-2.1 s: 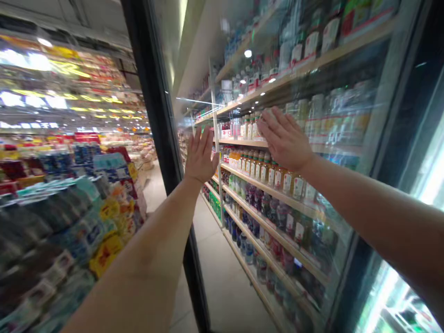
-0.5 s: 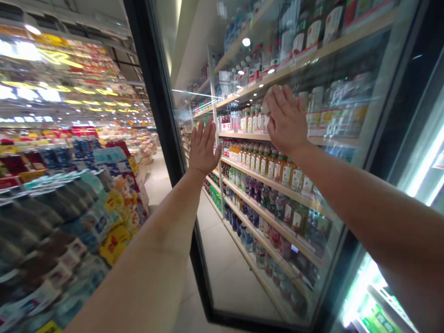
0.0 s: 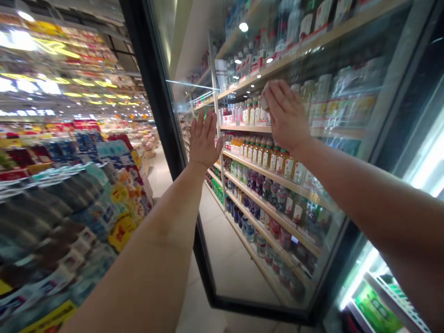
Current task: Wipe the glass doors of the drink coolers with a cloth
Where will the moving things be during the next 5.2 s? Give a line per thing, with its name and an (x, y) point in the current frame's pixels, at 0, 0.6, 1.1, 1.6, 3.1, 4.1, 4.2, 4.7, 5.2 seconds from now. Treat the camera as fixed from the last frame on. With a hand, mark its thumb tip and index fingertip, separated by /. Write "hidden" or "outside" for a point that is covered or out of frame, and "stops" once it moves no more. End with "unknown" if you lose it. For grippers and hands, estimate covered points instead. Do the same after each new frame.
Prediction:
small pale cloth: (265, 100) (241, 128) (237, 133) (272, 93) (273, 119) (272, 121) (284, 111) (281, 114) (281, 115)
right hand: (269, 115)/(260, 92) (256, 138)/(236, 127) (251, 145)/(232, 135) (277, 115)/(267, 95) (277, 133)/(266, 115) (274, 137)/(263, 118) (282, 127)/(276, 104) (277, 133)/(271, 111) (279, 133)/(274, 112)

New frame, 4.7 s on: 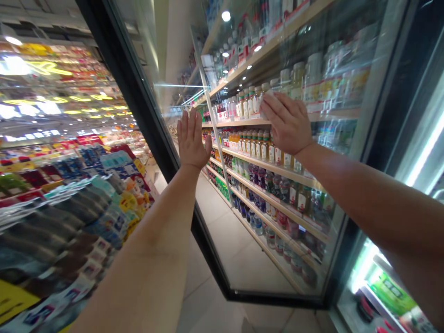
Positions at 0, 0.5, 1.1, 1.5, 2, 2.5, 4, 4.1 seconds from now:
small pale cloth: (266, 104) (267, 105) (245, 124) (226, 120) (215, 112) (223, 124) (240, 106) (242, 105)
right hand: (265, 124)/(255, 102) (267, 124)/(259, 102) (256, 135)/(237, 125) (239, 135)/(218, 124) (228, 124)/(210, 116) (234, 138)/(217, 131) (244, 125)/(231, 110) (246, 127)/(233, 110)

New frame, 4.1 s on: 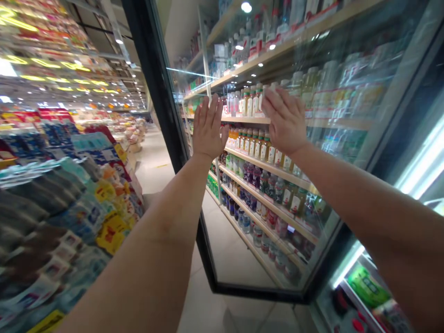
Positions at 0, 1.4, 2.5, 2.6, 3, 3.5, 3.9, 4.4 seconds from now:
small pale cloth: (268, 98) (239, 94) (260, 90) (278, 84) (296, 86) (336, 113) (305, 178) (295, 190)
right hand: (268, 122)/(257, 101) (244, 110)/(231, 95) (264, 108)/(250, 97) (278, 102)/(266, 86) (294, 108)/(280, 93) (338, 127)/(325, 111) (320, 187)/(298, 187) (305, 197)/(286, 193)

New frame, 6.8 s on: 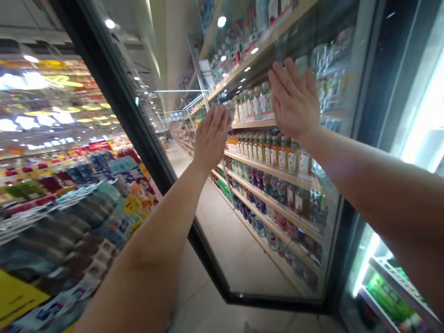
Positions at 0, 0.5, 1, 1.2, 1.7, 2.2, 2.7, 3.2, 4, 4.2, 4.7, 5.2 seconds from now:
small pale cloth: (226, 114) (222, 87) (219, 95) (247, 148) (210, 146) (180, 152) (180, 127) (198, 121) (221, 109) (250, 144) (264, 141) (249, 146)
left hand: (224, 135)/(230, 115) (223, 114)/(229, 89) (222, 123)/(231, 100) (232, 155)/(249, 144) (215, 165)/(215, 145) (199, 166)/(185, 148) (199, 141)/(181, 125) (216, 144)/(203, 123) (239, 140)/(231, 116) (258, 168)/(257, 144) (265, 162)/(270, 141) (248, 167)/(258, 151)
right hand: (275, 98)/(267, 70) (268, 112)/(278, 62) (274, 105)/(276, 65) (274, 107)/(279, 66) (274, 108)/(279, 66) (273, 106)/(278, 68) (275, 105)/(278, 70) (274, 104)/(277, 69) (276, 106)/(279, 70) (277, 105)/(278, 69) (289, 100)/(278, 72) (282, 104)/(280, 72)

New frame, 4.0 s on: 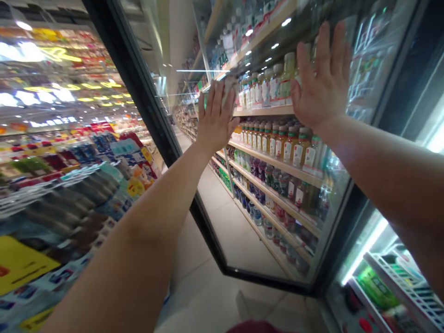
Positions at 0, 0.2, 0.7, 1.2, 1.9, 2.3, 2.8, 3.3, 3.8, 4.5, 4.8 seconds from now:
small pale cloth: (228, 89) (257, 131) (272, 128) (255, 132) (201, 148) (180, 142) (216, 141) (242, 130) (258, 120) (271, 93) (282, 81)
left hand: (245, 125)/(238, 98) (263, 157)/(264, 132) (271, 151)/(279, 128) (253, 155)/(264, 138) (215, 166)/(205, 145) (201, 155)/(185, 138) (228, 159)/(218, 134) (249, 153)/(245, 126) (265, 146)/(263, 119) (284, 121)/(274, 93) (285, 99)/(277, 75)
right hand: (290, 89)/(298, 44) (290, 88)/(297, 41) (305, 82)/(297, 46) (297, 86)/(300, 46) (296, 88)/(300, 46) (296, 86)/(299, 47) (294, 87)/(300, 48) (294, 89)/(300, 47) (295, 86)/(300, 47) (308, 72)/(308, 36) (284, 104)/(289, 57)

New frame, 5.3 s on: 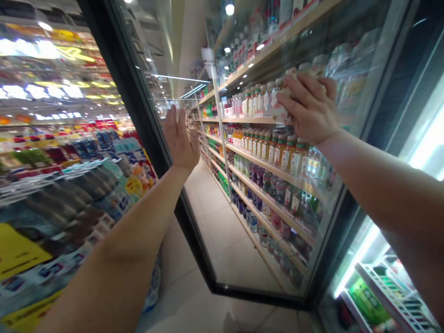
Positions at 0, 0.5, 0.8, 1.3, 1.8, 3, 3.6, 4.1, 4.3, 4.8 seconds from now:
small pale cloth: (284, 104) (295, 106) (308, 83) (263, 104) (251, 105) (211, 99) (217, 91) (219, 94) (233, 70) (249, 98)
black-framed glass cooler door: (255, 132) (244, 132) (243, 132) (242, 131) (244, 132) (233, 128) (234, 130) (235, 129) (235, 130) (238, 127)
left hand: (196, 131)/(183, 109) (199, 144)/(189, 125) (200, 150)/(193, 132) (199, 143)/(193, 128) (201, 138)/(192, 120) stops
right hand: (287, 111)/(273, 97) (286, 132)/(279, 108) (303, 103)/(299, 64) (271, 108)/(261, 90) (244, 129)/(234, 112) (208, 122)/(197, 109) (207, 112)/(200, 94) (208, 113)/(203, 99) (219, 101)/(211, 85) (241, 115)/(234, 99)

